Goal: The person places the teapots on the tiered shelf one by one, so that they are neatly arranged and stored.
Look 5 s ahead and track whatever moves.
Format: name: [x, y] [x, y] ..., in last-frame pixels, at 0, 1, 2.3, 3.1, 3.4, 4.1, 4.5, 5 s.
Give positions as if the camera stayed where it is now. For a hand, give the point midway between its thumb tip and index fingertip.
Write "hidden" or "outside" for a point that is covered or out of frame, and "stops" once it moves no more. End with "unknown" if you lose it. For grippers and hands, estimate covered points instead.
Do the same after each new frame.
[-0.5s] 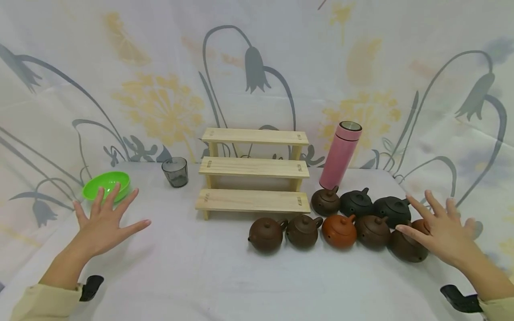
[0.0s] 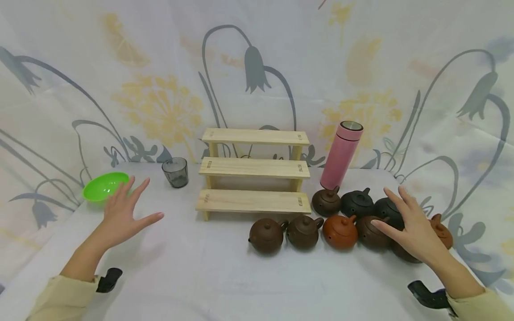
dark brown clay teapot: [266, 235] [266, 235] [266, 235] [264, 236] [261, 238] [259, 239] [254, 242] [252, 243]
left hand: [159, 195] [194, 185] [210, 186] [209, 186] [209, 187] [209, 198] [207, 200] [210, 202]
right hand: [379, 204] [323, 207] [271, 232] [264, 238] [261, 241] [255, 241] [252, 243] [249, 244]

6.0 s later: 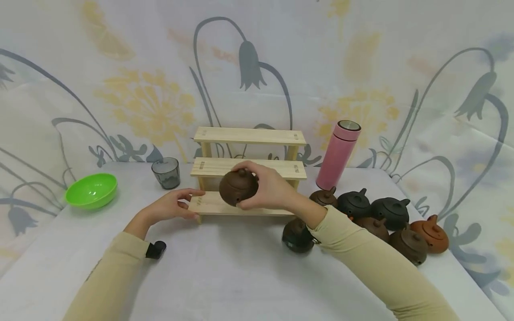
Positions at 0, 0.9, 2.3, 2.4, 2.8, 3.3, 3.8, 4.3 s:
dark brown clay teapot: [239, 187] [229, 134] [220, 126] stops
right hand: [238, 188] [229, 134] [234, 131] [238, 135] [256, 161] [282, 194] [302, 219] [301, 232]

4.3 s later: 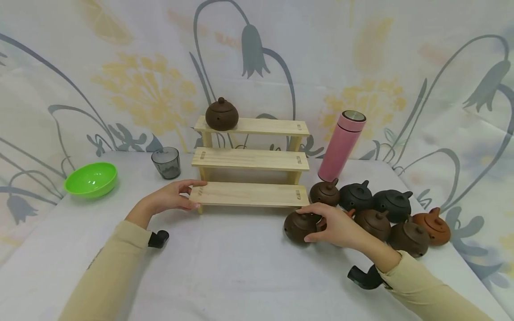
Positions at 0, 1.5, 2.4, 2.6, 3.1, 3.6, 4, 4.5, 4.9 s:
dark brown clay teapot with ridged lid: [300, 226] [281, 244] [270, 162] [270, 144] [265, 123] [260, 119] [258, 118] stops
right hand: [303, 225] [275, 245] [266, 159] [266, 141] [261, 117] [262, 113] [262, 114] [263, 116] [283, 127]

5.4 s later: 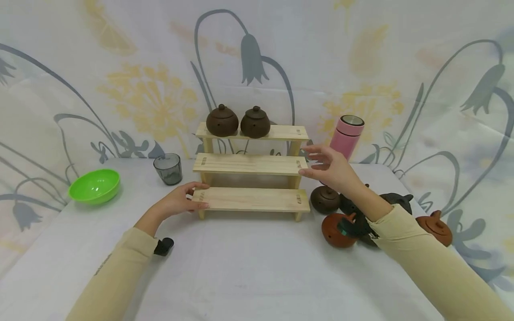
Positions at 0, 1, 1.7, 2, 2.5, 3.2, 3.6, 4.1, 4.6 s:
orange-red clay teapot: [339, 230] [339, 230] [339, 229] [332, 232] [326, 234] [323, 225] [318, 195] [303, 160] [293, 137]
left hand: [212, 195] [207, 167] stops
right hand: [303, 160] [331, 214] [333, 227] [329, 231] [321, 233] [317, 223] [313, 193] [298, 157] [291, 133]

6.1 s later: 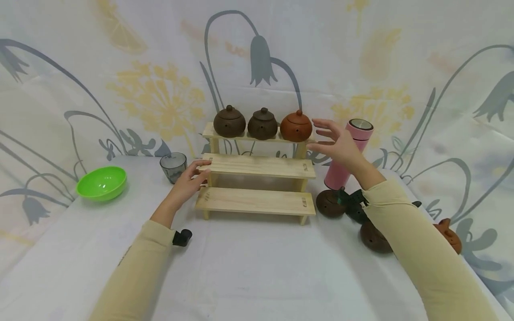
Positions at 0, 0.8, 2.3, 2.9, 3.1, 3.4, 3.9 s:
squat brown clay teapot: [330, 203] [330, 203] [329, 205] [328, 214] [327, 217] [329, 219] [332, 205]
right hand: [312, 133] [325, 161] [324, 201] [325, 212] [324, 213] [326, 213] [329, 201]

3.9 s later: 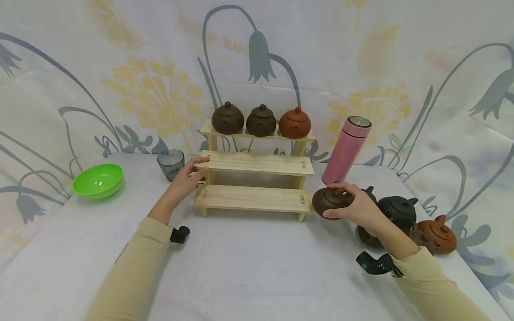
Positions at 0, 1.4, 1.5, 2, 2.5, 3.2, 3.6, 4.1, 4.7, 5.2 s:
squat brown clay teapot: [330, 202] [259, 169] [255, 167] [235, 165] [227, 157] stops
right hand: [327, 198] [256, 166] [252, 164] [232, 161] [224, 154] [248, 161] [281, 170] [317, 185] [356, 201] [372, 213]

